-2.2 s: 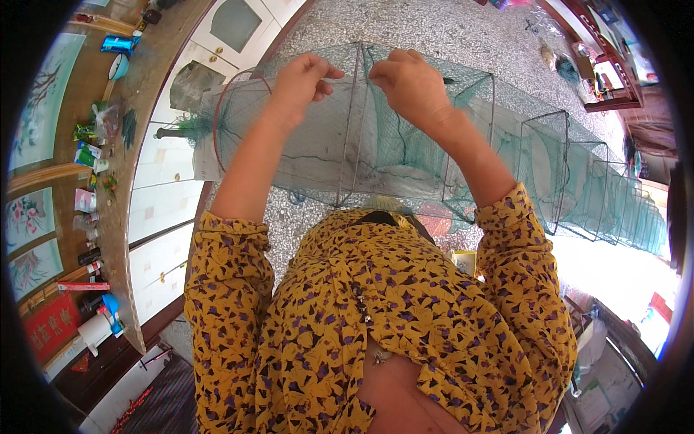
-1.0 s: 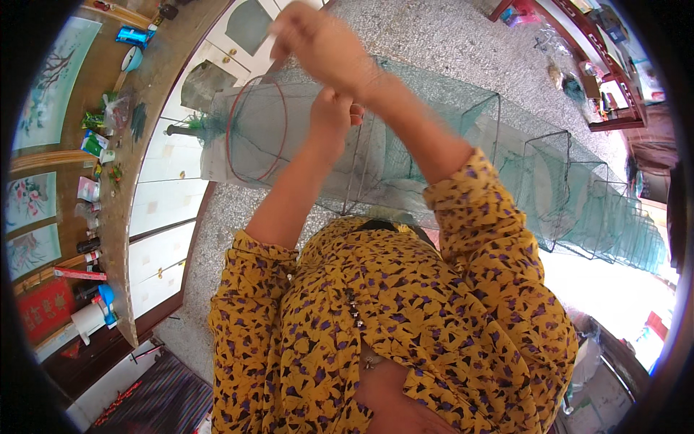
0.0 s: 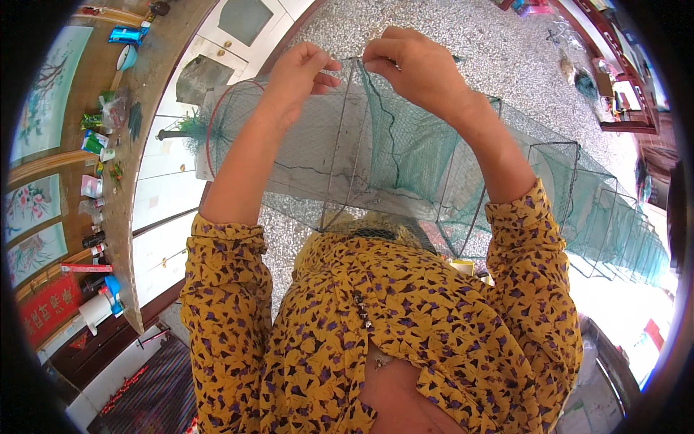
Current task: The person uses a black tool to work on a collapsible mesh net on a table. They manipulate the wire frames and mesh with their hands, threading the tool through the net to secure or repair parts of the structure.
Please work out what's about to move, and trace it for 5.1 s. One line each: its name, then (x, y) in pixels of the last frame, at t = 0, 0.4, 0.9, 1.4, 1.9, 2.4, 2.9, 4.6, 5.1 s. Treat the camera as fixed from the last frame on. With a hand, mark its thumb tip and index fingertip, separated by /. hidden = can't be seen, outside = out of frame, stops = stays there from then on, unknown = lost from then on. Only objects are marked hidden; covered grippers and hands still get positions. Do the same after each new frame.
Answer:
green collapsible mesh net trap: (434, 157) (448, 161) (457, 170) (455, 173) (456, 167) (445, 171) stops
black netting needle tool: (410, 61) (435, 72) (424, 89) (410, 90) (418, 78) (425, 69) (432, 59) hidden hidden
left hand: (326, 52)/(329, 59) (355, 61)/(355, 68) (370, 72)/(372, 80) (356, 74)/(361, 77) (398, 91)/(400, 90) (358, 54)/(362, 63) (352, 57)/(358, 65) (385, 81)/(386, 54) (365, 41)/(371, 48)
right hand: (374, 60)/(373, 58) (398, 72)/(395, 71) (400, 82)/(404, 75) (370, 77)/(376, 73) outside (517, 32)/(514, 34) (418, 66)/(415, 64) unknown

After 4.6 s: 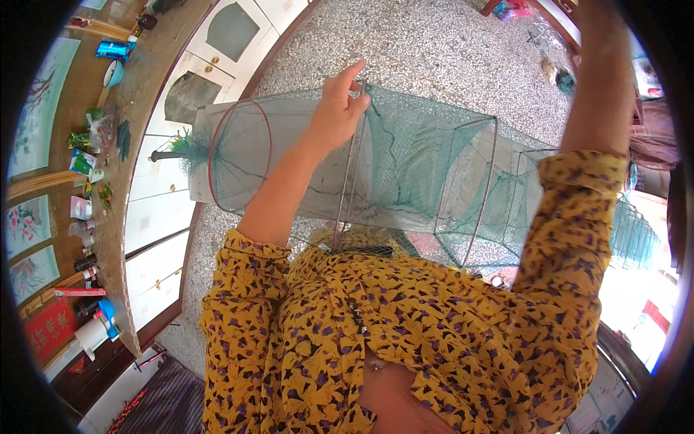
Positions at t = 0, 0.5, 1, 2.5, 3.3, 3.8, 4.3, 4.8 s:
green collapsible mesh net trap: (432, 174) (433, 174) (429, 173) (440, 184) (438, 186) (440, 184) (443, 184) (433, 181)
black netting needle tool: hidden hidden (406, 88) (391, 92) (406, 112) (407, 100) (409, 87) (410, 73)
left hand: (368, 92)/(368, 65) (347, 53)/(354, 59) (350, 48)/(354, 57) (359, 70)/(364, 78) (339, 76)/(348, 81) (363, 74)/(369, 77) (374, 76)/(385, 77) (345, 98)/(354, 96)

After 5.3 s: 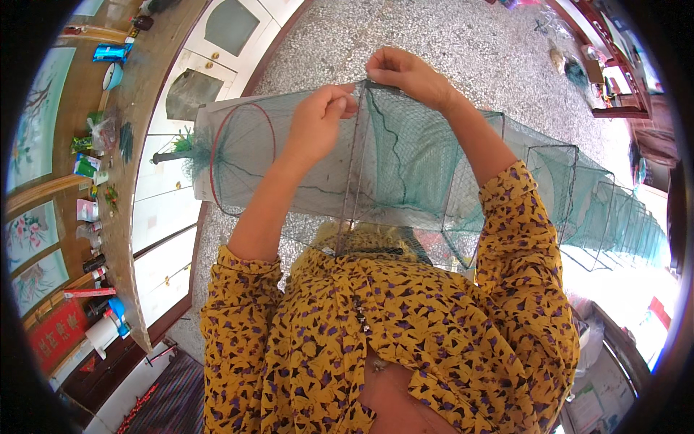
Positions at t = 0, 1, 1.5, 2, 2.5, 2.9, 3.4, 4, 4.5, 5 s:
black netting needle tool: (382, 85) (539, 9) (415, 32) (358, 56) (354, 78) (339, 80) outside (337, 38) (328, 61) (330, 73)
left hand: (345, 100)/(352, 101) (368, 96)/(374, 71) (299, 61)/(305, 68) (283, 83)/(287, 86) (310, 90)/(312, 96) (304, 89)/(306, 94) (350, 95)/(345, 81) (269, 62)/(278, 65) (279, 92)/(283, 99) (286, 93)/(293, 98)

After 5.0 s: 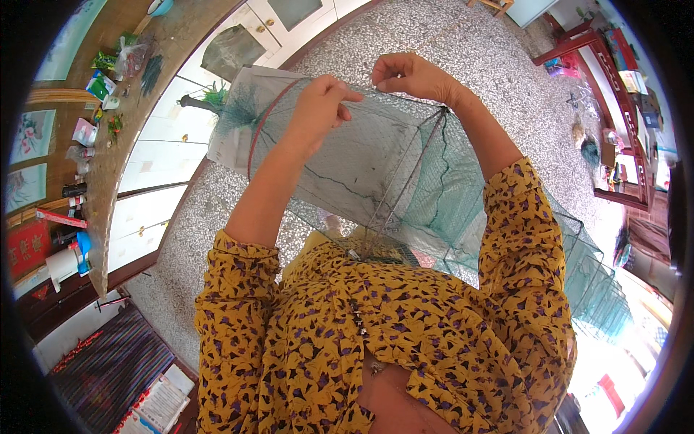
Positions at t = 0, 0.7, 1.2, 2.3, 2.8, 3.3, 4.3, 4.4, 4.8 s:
green collapsible mesh net trap: (461, 208) (459, 208) (462, 205) (459, 207) (454, 207) (487, 205) (491, 220) stops
black netting needle tool: (390, 82) (378, 55) hidden (372, 80) (341, 86) (608, 88) (452, 105) (452, 104) (446, 112)
left hand: (344, 85)/(348, 92) (368, 89)/(363, 90) (365, 76)/(364, 77) (327, 82)/(331, 90) (340, 85)/(339, 82) (414, 66)/(415, 72) (408, 113)/(401, 118) (408, 113)/(400, 118) (414, 116)/(404, 121)
right hand: (378, 90)/(374, 85) (362, 32)/(351, 31) unknown

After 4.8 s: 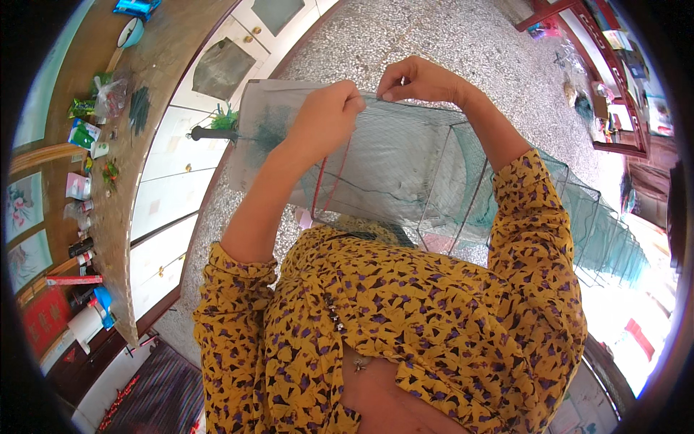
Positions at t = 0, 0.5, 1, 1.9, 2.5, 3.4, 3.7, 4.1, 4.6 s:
green collapsible mesh net trap: (468, 187) (463, 186) (471, 186) (482, 193) (472, 196) (478, 191) stops
black netting needle tool: (395, 89) (370, 88) (401, 90) (445, 94) (410, 114) (510, 6) (481, 49) (453, 89) (432, 118)
left hand: (360, 101)/(352, 109) (326, 90)/(332, 96) (366, 70)/(369, 79) (373, 106)/(373, 111) (379, 122)/(378, 124) (410, 103)/(409, 101) (425, 108)/(425, 109) (395, 124)/(397, 124) (382, 126)/(385, 123)
right hand: (387, 98)/(382, 96) (353, 98)/(356, 95) unknown

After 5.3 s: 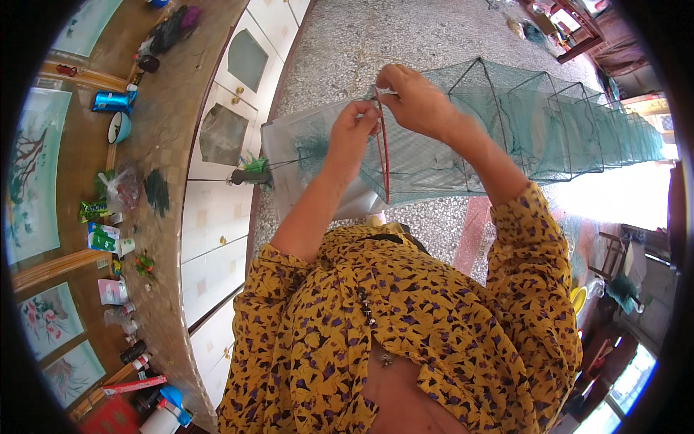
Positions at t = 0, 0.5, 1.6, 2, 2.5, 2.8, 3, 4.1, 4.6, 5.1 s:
green collapsible mesh net trap: (488, 125) (495, 122) (473, 125) (493, 117) (484, 120) (482, 120) (482, 121) stops
black netting needle tool: (388, 95) hidden (577, 78) (408, 90) (392, 104) (387, 106) (385, 102) (384, 92) (385, 100) (382, 108)
left hand: (374, 111)/(378, 113) (376, 117)/(377, 113) (358, 101)/(361, 93) (354, 122)/(358, 118) (356, 128)/(358, 126) (354, 128)/(358, 127) (352, 128)/(358, 126) (317, 139)/(321, 134) (329, 137)/(332, 134) (348, 143)/(347, 132)
right hand: (387, 92)/(385, 84) (368, 96)/(370, 95) unknown

